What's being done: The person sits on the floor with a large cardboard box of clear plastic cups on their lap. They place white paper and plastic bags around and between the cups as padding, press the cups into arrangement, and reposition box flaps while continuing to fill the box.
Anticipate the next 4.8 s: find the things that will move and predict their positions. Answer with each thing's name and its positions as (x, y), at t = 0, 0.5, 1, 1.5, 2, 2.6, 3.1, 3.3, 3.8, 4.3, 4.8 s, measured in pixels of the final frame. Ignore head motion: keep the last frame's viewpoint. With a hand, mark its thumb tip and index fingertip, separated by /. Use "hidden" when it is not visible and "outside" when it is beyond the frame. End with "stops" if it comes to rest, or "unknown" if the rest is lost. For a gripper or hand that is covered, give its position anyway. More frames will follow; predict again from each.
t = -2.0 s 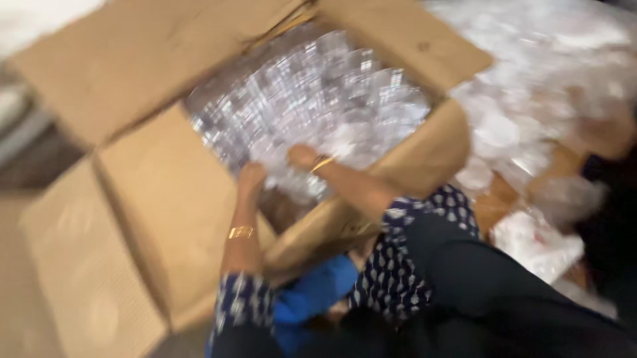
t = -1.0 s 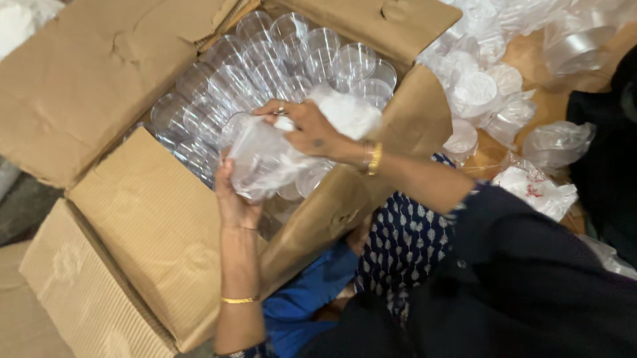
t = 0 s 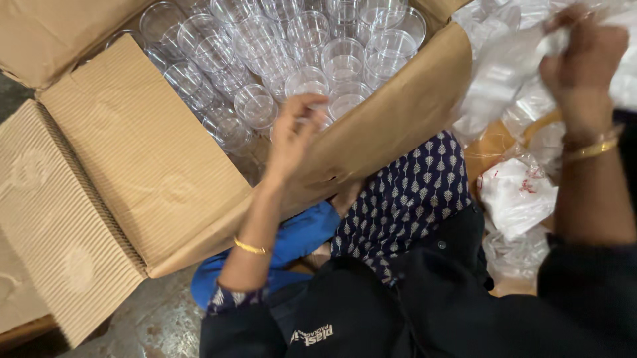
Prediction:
bunch of thin white plastic bags: (527, 70) (414, 105) (384, 136) (386, 131) (386, 138) (415, 142) (322, 22) (300, 38) (390, 67) (557, 79) (539, 69)
clear plastic cup: hidden hidden hidden hidden hidden hidden hidden (251, 39) (355, 117) hidden hidden
left hand: (326, 119)/(327, 108) (369, 121)/(364, 91) (359, 130)/(353, 129) (364, 138)/(357, 132) (380, 145)/(375, 139) (352, 133)/(347, 115) (241, 29)/(217, 30) (242, 31)/(223, 35) (323, 98)/(349, 69) (386, 41)/(365, 21) (360, 40)/(342, 19)
right hand: (550, 55)/(548, 40) (420, 114)/(444, 66) (381, 128)/(393, 116) (383, 130)/(404, 121) (389, 123)/(386, 133) (430, 118)/(449, 136) (278, 14)/(285, 10) (261, 36)/(275, 42) (372, 73)/(366, 57) (575, 55)/(563, 56) (486, 58)/(496, 51)

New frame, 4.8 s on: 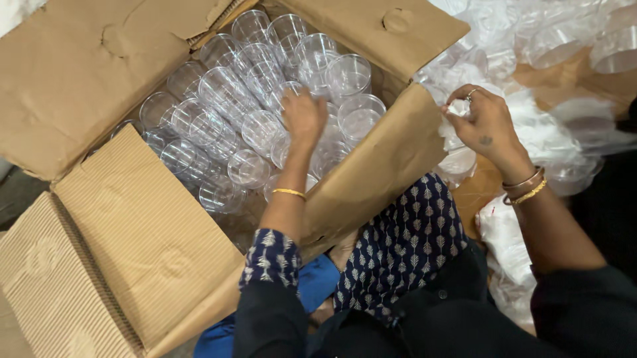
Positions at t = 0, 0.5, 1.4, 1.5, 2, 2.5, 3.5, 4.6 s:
bunch of thin white plastic bags: (498, 117) (430, 144) (389, 186) (384, 184) (343, 196) (346, 215) (328, 220) (323, 155)
short stack of clear plastic cups: (360, 114) (359, 122) (294, 151) (289, 150) (269, 156) stops
left hand: (333, 103)/(313, 87) (363, 143)/(373, 109) (284, 147)/(272, 135) (279, 143)/(263, 131) (318, 180)/(317, 174) (319, 202)/(318, 201) (269, 200)/(278, 215) (250, 151)/(263, 139)
right hand: (446, 112)/(454, 105) (429, 140)/(436, 106) (390, 157)/(396, 153) (383, 155)/(389, 152) (346, 182)/(348, 175) (343, 190)/(352, 180) (351, 173)/(345, 178) (330, 123)/(318, 112)

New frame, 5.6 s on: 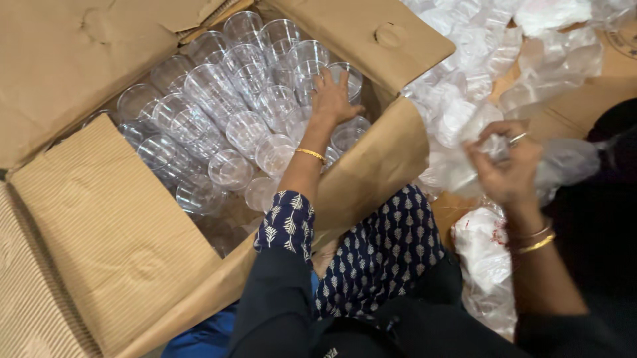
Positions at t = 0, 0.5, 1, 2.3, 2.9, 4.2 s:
bunch of thin white plastic bags: (483, 167) (391, 229) (392, 248) (368, 223) (363, 248) (343, 229)
short stack of clear plastic cups: (342, 84) (337, 93) (302, 145) (276, 162) stops
left hand: (360, 110)/(343, 72) (350, 110)/(330, 79) (311, 172)/(292, 137) (338, 241)/(336, 237) (329, 238)/(332, 236) (269, 216)/(268, 202)
right hand: (471, 147)/(486, 139) (404, 217)/(416, 181) (400, 231)/(404, 196) (358, 226)/(359, 223) (362, 226)/(379, 222) (362, 185)/(367, 180)

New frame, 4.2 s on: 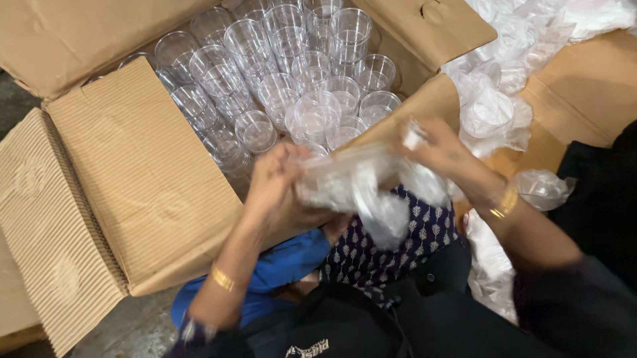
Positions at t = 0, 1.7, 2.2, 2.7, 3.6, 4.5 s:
bunch of thin white plastic bags: (373, 189) hidden hidden hidden (452, 104) (447, 122)
corrugated cardboard sheet: (95, 194) (95, 194) (100, 227) (89, 316) hidden hidden
large cardboard box: (237, 121) (237, 121) (237, 121) (261, 135) (270, 112) (242, 132)
short stack of clear plastic cups: hidden hidden hidden hidden (76, 129) (216, 141)
left hand: (304, 168)/(304, 156) (256, 171)/(246, 163) (172, 199)/(140, 162) outside (120, 153)/(101, 133) (225, 161)/(202, 126)
right hand: (397, 149)/(403, 145) (506, 94)/(498, 84) unknown

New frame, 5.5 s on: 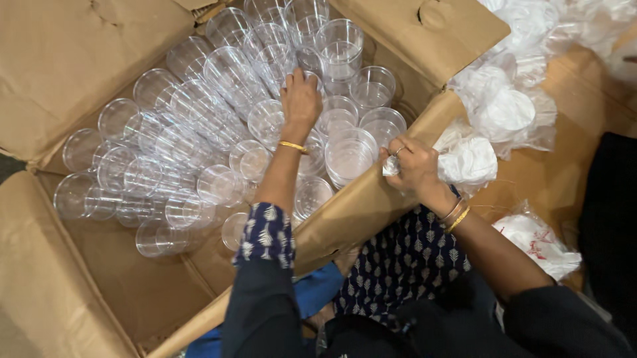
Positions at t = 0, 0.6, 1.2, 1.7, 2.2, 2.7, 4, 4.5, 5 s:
bunch of thin white plastic bags: (458, 161) (458, 189) (390, 238) (398, 255) (411, 266) (405, 275) (412, 269) (424, 259) (410, 268)
left hand: (316, 93)/(314, 81) (230, 205)/(217, 204) (345, 227)/(340, 200) (380, 257)/(370, 239) (375, 262)/(374, 257) (378, 259)/(378, 257) (378, 257)/(374, 249) (384, 261)/(379, 248) (367, 266)/(367, 269)
right hand: (383, 150)/(395, 155) (403, 186)/(415, 193) (396, 224)/(389, 205) (396, 217)/(397, 207) (399, 239)/(419, 221) (399, 236)/(400, 243) (389, 239)/(397, 229) (395, 224)/(395, 236) (384, 233)/(390, 248)

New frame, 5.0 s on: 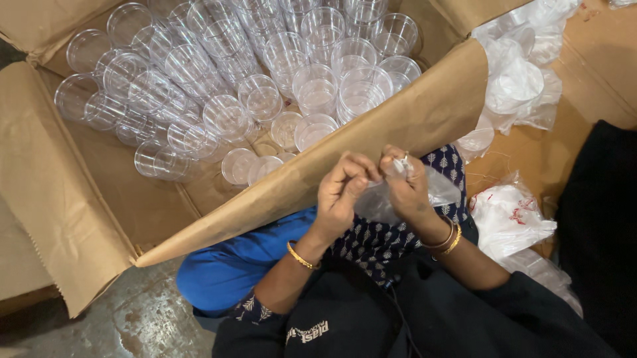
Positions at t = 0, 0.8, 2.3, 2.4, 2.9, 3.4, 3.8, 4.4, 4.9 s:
bunch of thin white plastic bags: (403, 191) (401, 186) (401, 166) (400, 164) (395, 177) (390, 186) (386, 93) (413, 104) (422, 83)
left hand: (365, 179)/(364, 185) (362, 169)/(361, 173) (363, 168)/(363, 171) (358, 164)/(360, 172) (354, 175)/(358, 179) (334, 187)/(334, 169) (337, 88)/(335, 93) (342, 87)/(342, 78) (349, 67)/(343, 65)
right hand: (383, 161)/(386, 177) (382, 160)/(391, 171) (374, 157)/(384, 168) (374, 163)/(378, 163) (376, 163)/(376, 168) (422, 173)/(449, 176) (381, 64)/(382, 52) (392, 94)/(391, 78) (401, 50)/(405, 38)

